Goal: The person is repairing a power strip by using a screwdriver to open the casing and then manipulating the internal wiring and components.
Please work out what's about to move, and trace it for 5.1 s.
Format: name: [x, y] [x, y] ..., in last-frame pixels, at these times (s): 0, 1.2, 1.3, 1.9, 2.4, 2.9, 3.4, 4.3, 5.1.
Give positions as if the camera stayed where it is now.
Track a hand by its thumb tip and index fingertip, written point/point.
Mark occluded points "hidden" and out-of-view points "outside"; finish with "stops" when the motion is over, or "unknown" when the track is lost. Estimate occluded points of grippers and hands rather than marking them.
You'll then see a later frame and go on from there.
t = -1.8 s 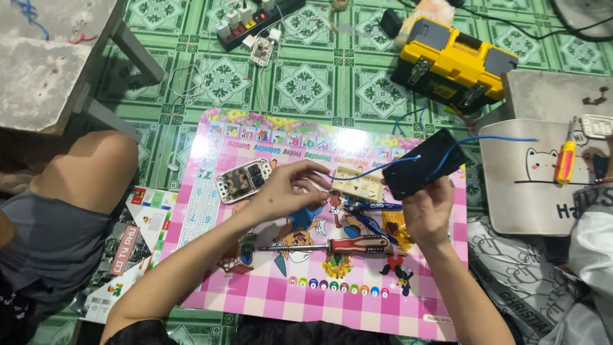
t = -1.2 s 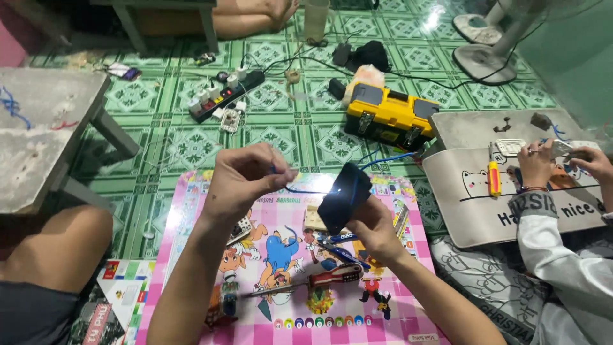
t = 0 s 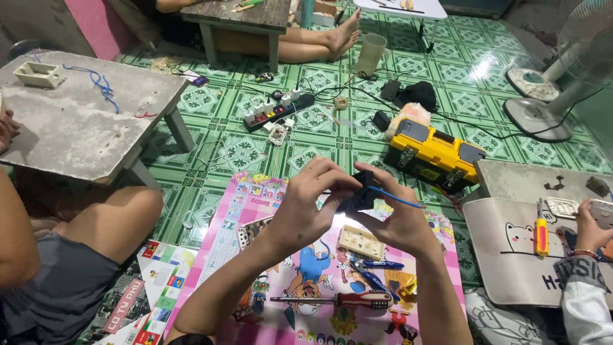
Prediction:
black power strip base with blue wires: [357, 195] [357, 193] [356, 194] [353, 197] [354, 201] [351, 203] [346, 208] [356, 201] [352, 205]
left hand: [349, 186]/[360, 187] [353, 184]/[362, 177] [350, 186]/[358, 181] [355, 195]/[346, 194] [353, 199]/[355, 191] [357, 201]/[356, 196] [350, 196]/[349, 187] [352, 187]/[350, 178] [351, 191]/[348, 180]
right hand: [350, 215]/[354, 163] [344, 209]/[351, 161] [343, 211]/[350, 162] [345, 215]/[349, 161] [349, 222]/[354, 161] [347, 221]/[350, 164] [343, 232]/[342, 171] [354, 227]/[357, 192] [349, 231]/[352, 176]

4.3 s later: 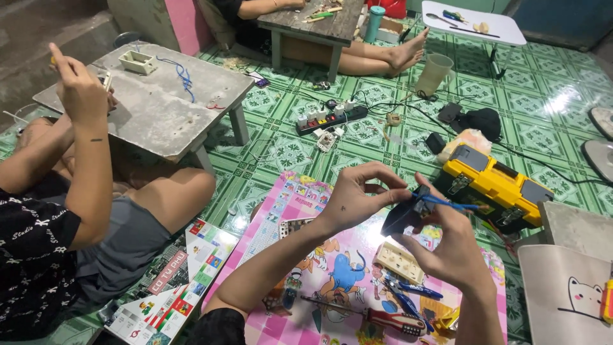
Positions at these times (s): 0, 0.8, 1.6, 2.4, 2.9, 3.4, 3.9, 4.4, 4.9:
left hand: [404, 197]/[403, 188] [402, 201]/[401, 189] [408, 195]/[408, 187] [409, 200]/[424, 174] [415, 206]/[428, 189] [408, 206]/[424, 192] [404, 209]/[420, 197] [401, 216]/[421, 201] [411, 217]/[422, 198]
right hand: [399, 238]/[408, 203] [395, 240]/[405, 187] [393, 236]/[414, 172] [425, 232]/[425, 180] [434, 198]/[434, 192] [433, 202]/[432, 196] [438, 205]/[438, 192] [448, 208]/[445, 195] [443, 205]/[446, 189]

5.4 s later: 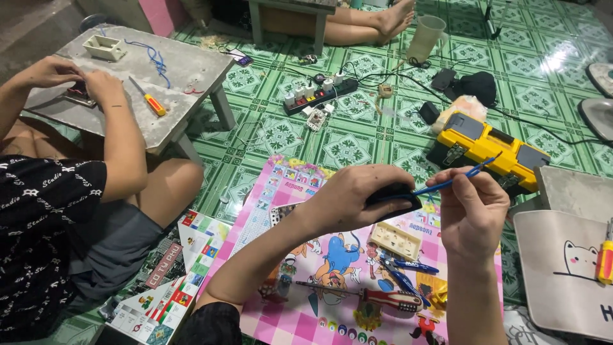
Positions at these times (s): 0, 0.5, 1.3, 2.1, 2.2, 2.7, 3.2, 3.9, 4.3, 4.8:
black power strip base with blue wires: [393, 199] [389, 198] [401, 215] [380, 187] [376, 187] [373, 221] [393, 213] [458, 268] [458, 258] [449, 264]
left hand: [403, 207]/[411, 183] [400, 209]/[408, 183] [418, 222]/[418, 199] [404, 183]/[406, 181] [404, 181]/[403, 181] [410, 210]/[412, 208] [420, 205]/[421, 200] [359, 253]/[367, 240] [354, 258]/[363, 245] [312, 220]/[315, 189]
right hand: [460, 180]/[459, 175] [472, 177]/[463, 167] [451, 185]/[461, 175] [451, 177]/[453, 171] [449, 182]/[450, 177] [459, 199]/[471, 193] [420, 194]/[432, 194] [501, 267]/[507, 274] [480, 265]/[491, 268] [485, 265]/[489, 269]

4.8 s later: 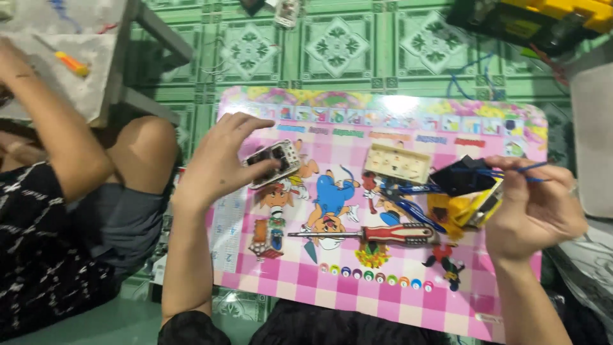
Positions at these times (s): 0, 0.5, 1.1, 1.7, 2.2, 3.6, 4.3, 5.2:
black power strip base with blue wires: [462, 177] [467, 177] [457, 171] [417, 184] [409, 178] [374, 194] [387, 205] [461, 175]
cream three-socket power strip cover: [397, 164] [397, 164] [345, 139] [343, 181] [306, 129] [356, 179] [388, 182] [466, 152]
left hand: [276, 166]/[270, 125] [381, 183]/[407, 143] [331, 142]/[348, 125] [329, 170]/[341, 172] [302, 139]/[318, 129] [355, 209]/[364, 162] [365, 217]/[367, 169] [220, 80]/[214, 56]
right hand: [514, 170]/[519, 175] [526, 163]/[525, 167] [486, 169]/[496, 173] [461, 194]/[461, 191] [459, 194]/[465, 194] [450, 189]/[462, 168] [413, 198]/[418, 156] [486, 179]/[505, 143]

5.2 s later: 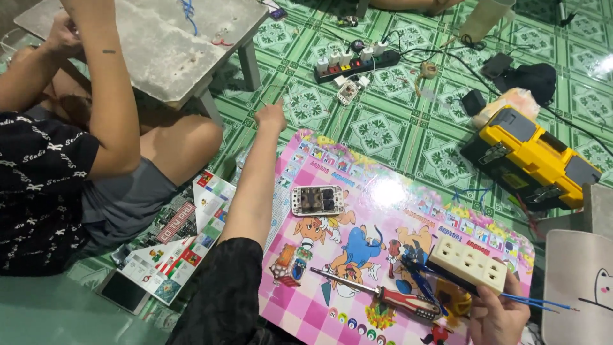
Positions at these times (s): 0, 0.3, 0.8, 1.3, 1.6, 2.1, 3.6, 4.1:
black power strip base with blue wires: [460, 281] [457, 282] [453, 286] [446, 286] [446, 288] [446, 288] [445, 287] [450, 289]
cream three-socket power strip cover: [467, 263] [465, 263] [460, 269] [455, 270] stops
left hand: [276, 122]/[280, 103] [279, 119]/[284, 105] [281, 114]/[283, 92] [278, 114]/[282, 93] [280, 121]/[282, 111] [279, 127]/[280, 126] [252, 151]/[255, 148] [250, 151]/[253, 149]
right hand: [482, 291]/[500, 267] [479, 292]/[497, 268] [475, 293]/[493, 269] [470, 296]/[489, 269] [468, 294]/[487, 266] [468, 296]/[486, 266] [467, 296]/[485, 267] [472, 299]/[486, 270]

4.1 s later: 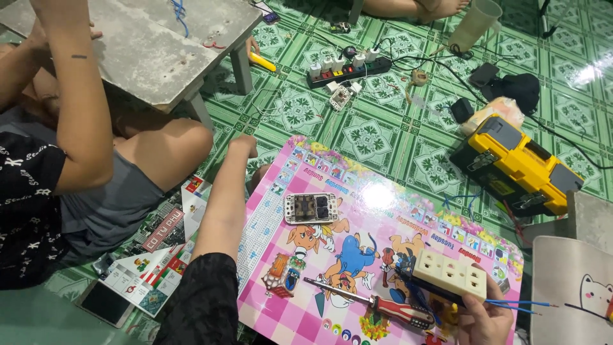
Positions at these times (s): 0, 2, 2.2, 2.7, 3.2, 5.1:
black power strip base with blue wires: [443, 291] hidden hidden [410, 288] [413, 292] [409, 279]
cream three-socket power strip cover: [450, 275] hidden hidden [415, 272] [421, 276] [414, 262]
left hand: [247, 154]/[250, 152] [314, 132]/[314, 131] [308, 118]/[308, 116] [363, 152]/[371, 145] [371, 253]/[374, 250] [400, 302]/[413, 273]

